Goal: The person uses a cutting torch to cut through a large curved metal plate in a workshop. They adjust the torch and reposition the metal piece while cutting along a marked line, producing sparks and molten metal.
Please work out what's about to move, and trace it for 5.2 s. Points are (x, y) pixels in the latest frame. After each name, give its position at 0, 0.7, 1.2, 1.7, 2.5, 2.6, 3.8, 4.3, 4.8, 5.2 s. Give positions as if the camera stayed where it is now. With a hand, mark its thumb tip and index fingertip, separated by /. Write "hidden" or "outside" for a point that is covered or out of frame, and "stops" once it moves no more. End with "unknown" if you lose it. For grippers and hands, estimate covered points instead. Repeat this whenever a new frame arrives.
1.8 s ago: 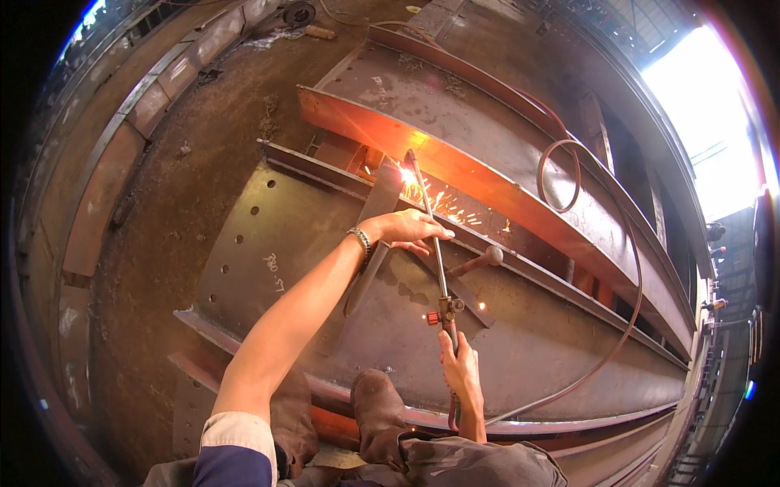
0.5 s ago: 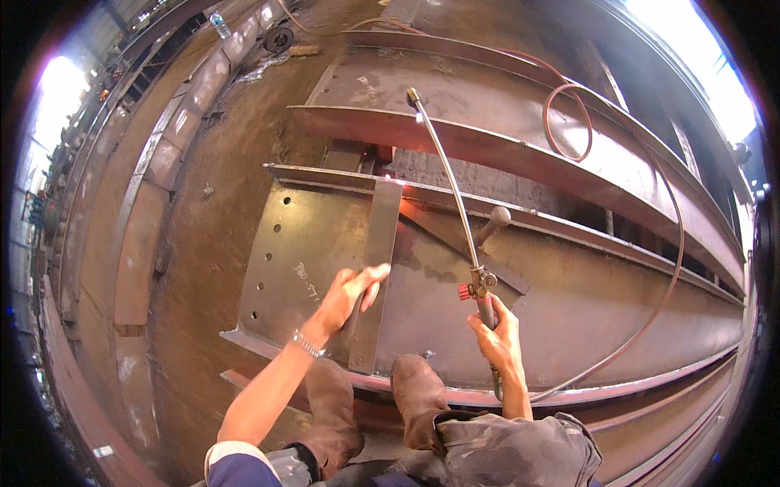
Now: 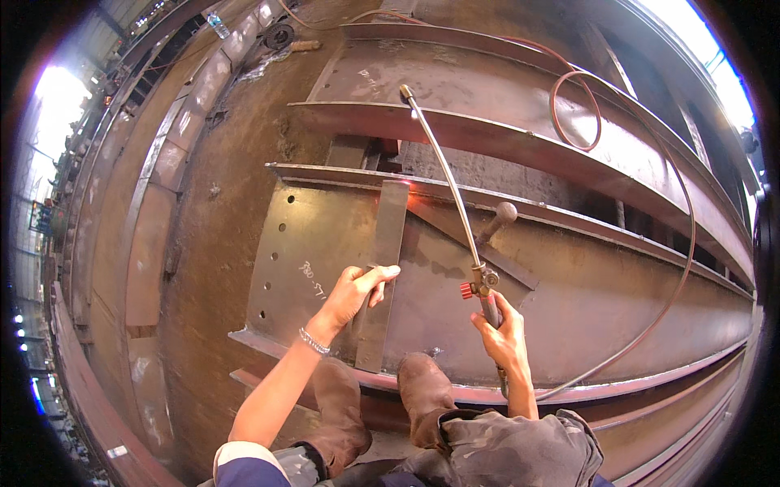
gas cutting torch: (475, 258) (488, 258) (485, 255) (481, 258) (483, 270) (481, 271) (477, 266) (488, 271) (470, 260) (442, 241)
flat steel guide bar with handle: (381, 275) (383, 279) (334, 271) (335, 271) (332, 275) (334, 276) (332, 270) (345, 269) (364, 244) (360, 244)
left hand: (393, 270)/(376, 300) (373, 259)/(352, 296) (323, 236)/(306, 272) (328, 228)/(311, 258) (319, 246)/(303, 264) (323, 250)/(308, 268) (330, 239)/(320, 259) (332, 258)/(317, 278) (378, 208)/(368, 238) (377, 174)/(393, 184)
right hand: (475, 319)/(483, 293) (484, 319)/(493, 299) (483, 317)/(490, 296) (481, 317)/(488, 296) (480, 328)/(491, 307) (479, 328)/(490, 307) (477, 325)/(487, 301) (482, 333)/(493, 310) (472, 322)/(480, 298) (454, 298)/(458, 279)

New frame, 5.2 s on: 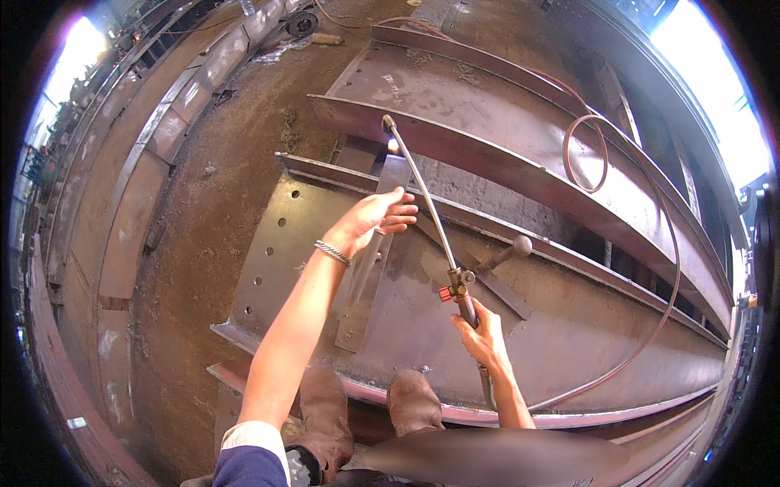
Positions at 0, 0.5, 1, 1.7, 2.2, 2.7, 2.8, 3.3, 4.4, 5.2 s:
left hand: (400, 186)/(412, 198) (423, 209)/(421, 196) (422, 208)/(424, 204) (423, 207)/(417, 198) (420, 203)/(420, 200) (421, 201)/(424, 202) (421, 201)/(424, 202) (422, 201)/(425, 203) stops
right hand: (455, 320)/(461, 301) (454, 315)/(459, 303) (455, 303)/(459, 314) (456, 302)/(461, 313) (457, 302)/(462, 312) (458, 302)/(466, 309) (458, 302)/(465, 310) (459, 303)/(467, 313) stops

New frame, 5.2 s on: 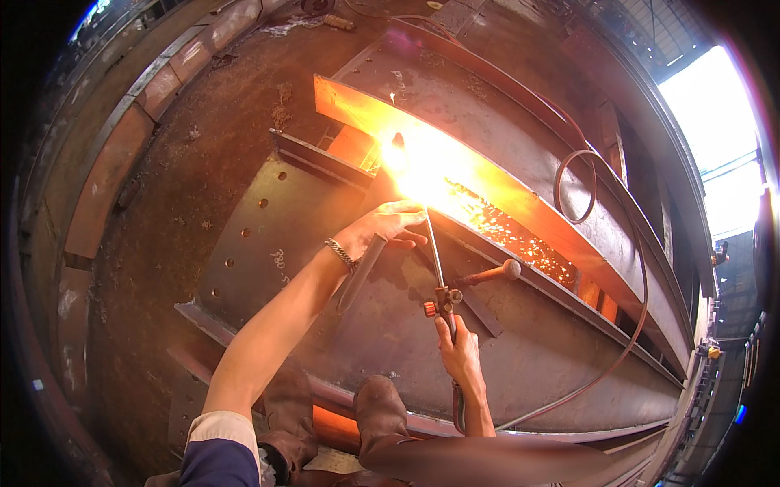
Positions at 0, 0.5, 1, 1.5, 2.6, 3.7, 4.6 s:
left hand: (425, 212)/(424, 210) (425, 213)/(428, 214) (427, 213)/(430, 214) (428, 213)/(429, 212) (432, 216)/(434, 213) (433, 219)/(434, 218) (438, 221)/(438, 213)
right hand: (439, 320)/(445, 330) (440, 320)/(446, 329) (441, 322)/(446, 328) (442, 323)/(447, 332) (445, 326)/(449, 334) (446, 328)/(453, 339) (442, 335)/(448, 335)

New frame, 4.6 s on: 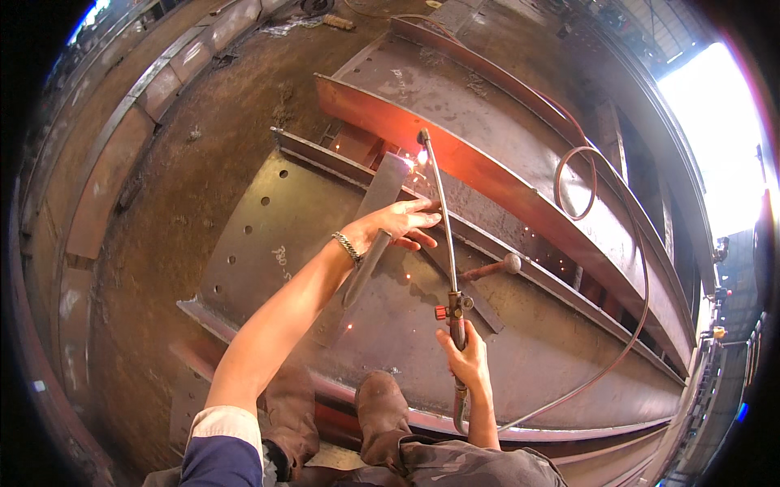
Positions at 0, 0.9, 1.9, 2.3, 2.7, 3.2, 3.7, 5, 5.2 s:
gas cutting torch: (453, 282) (461, 287) (464, 287) (452, 288) (454, 287) (457, 286) (450, 255) (321, 290) (303, 303)
flat steel guide bar with handle: (363, 253) (361, 252) (322, 267) (319, 267) stops
left hand: (439, 216)/(438, 209) (369, 233)/(363, 261) (319, 223)/(309, 261) (313, 219)/(297, 254) (335, 230)/(314, 255) (317, 221)/(298, 245) (181, 254)/(187, 267) (259, 259)/(285, 253) (252, 280)/(271, 275)
right hand: (443, 331)/(449, 331) (450, 342)/(456, 325) (453, 344)/(459, 324) (448, 345)/(453, 324) (446, 344)/(449, 325) (448, 341)/(449, 325) (457, 326)/(451, 321) (385, 346)/(378, 332) (366, 346)/(364, 338)

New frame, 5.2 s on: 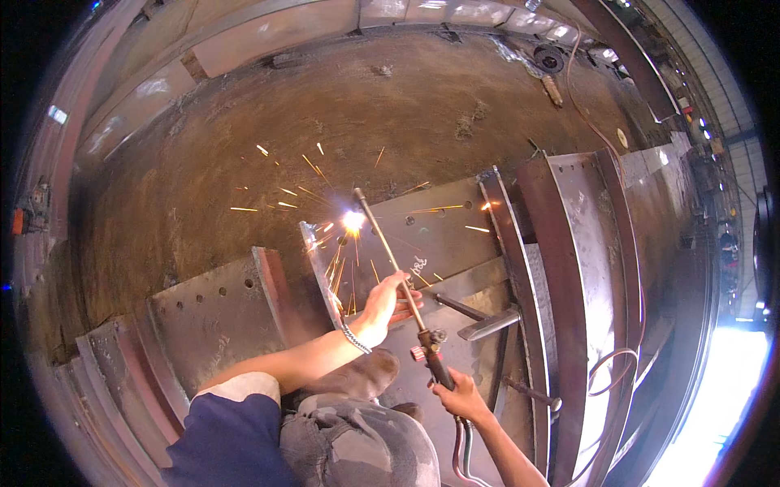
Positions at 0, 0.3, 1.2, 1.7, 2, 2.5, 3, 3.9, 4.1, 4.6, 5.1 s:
gas cutting torch: (419, 323) (392, 325) (391, 319) (395, 321) (407, 319) (395, 323) (418, 319) (405, 323) (391, 327) (414, 316) (403, 316)
left hand: (399, 274)/(409, 279) (368, 279)/(377, 277) (388, 294)/(390, 300) (387, 292)/(392, 297) (398, 293)/(406, 295) (388, 292)/(390, 299) (410, 297)/(417, 295) (400, 295)/(395, 299) (392, 296)/(381, 299) (404, 293)/(409, 290) (397, 291)/(396, 291)
right hand: (435, 387)/(433, 378) (414, 386)/(416, 373) (417, 391)/(422, 367) (422, 388)/(418, 372) (425, 389)/(425, 376) (421, 390)/(419, 377) (426, 388)/(430, 371) (419, 397)/(424, 377) (412, 397)/(419, 375) (416, 382)/(428, 361) (415, 384)/(417, 373)

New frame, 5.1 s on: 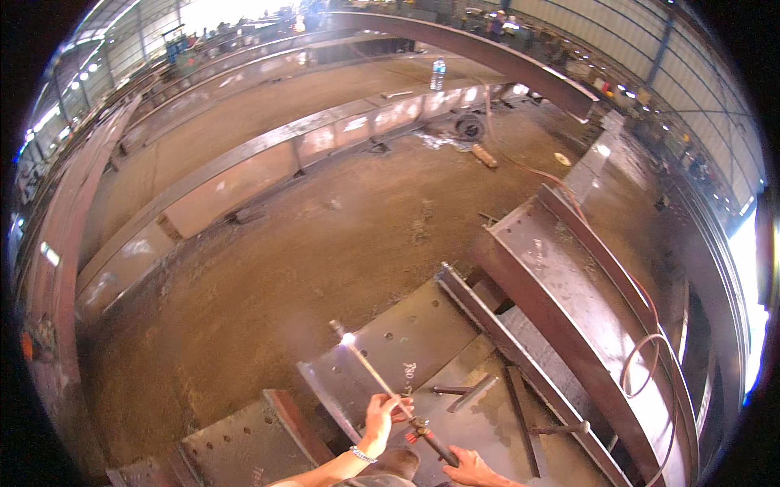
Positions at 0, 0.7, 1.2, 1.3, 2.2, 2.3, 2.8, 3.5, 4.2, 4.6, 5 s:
gas cutting torch: (408, 414) (406, 404) (419, 410) (431, 406) (408, 406) (419, 403) (441, 386) (409, 404) (468, 370) (509, 331) (498, 342)
left hand: (395, 395)/(395, 396) (424, 409)/(425, 411) (422, 415)/(420, 420) (422, 414)/(421, 419) (424, 413)/(423, 420) (424, 412)/(423, 419) (423, 412)/(421, 419) (420, 410)/(421, 416) (406, 401)/(405, 417) stops
right hand: (441, 465)/(440, 456) (446, 468)/(446, 458) (451, 470)/(452, 450) (457, 467)/(458, 448) (447, 467)/(444, 448) (451, 462)/(450, 443) (461, 447)/(463, 427) (443, 469)/(444, 447) (507, 462)/(490, 439) (534, 408)/(522, 398) (526, 408)/(515, 402)

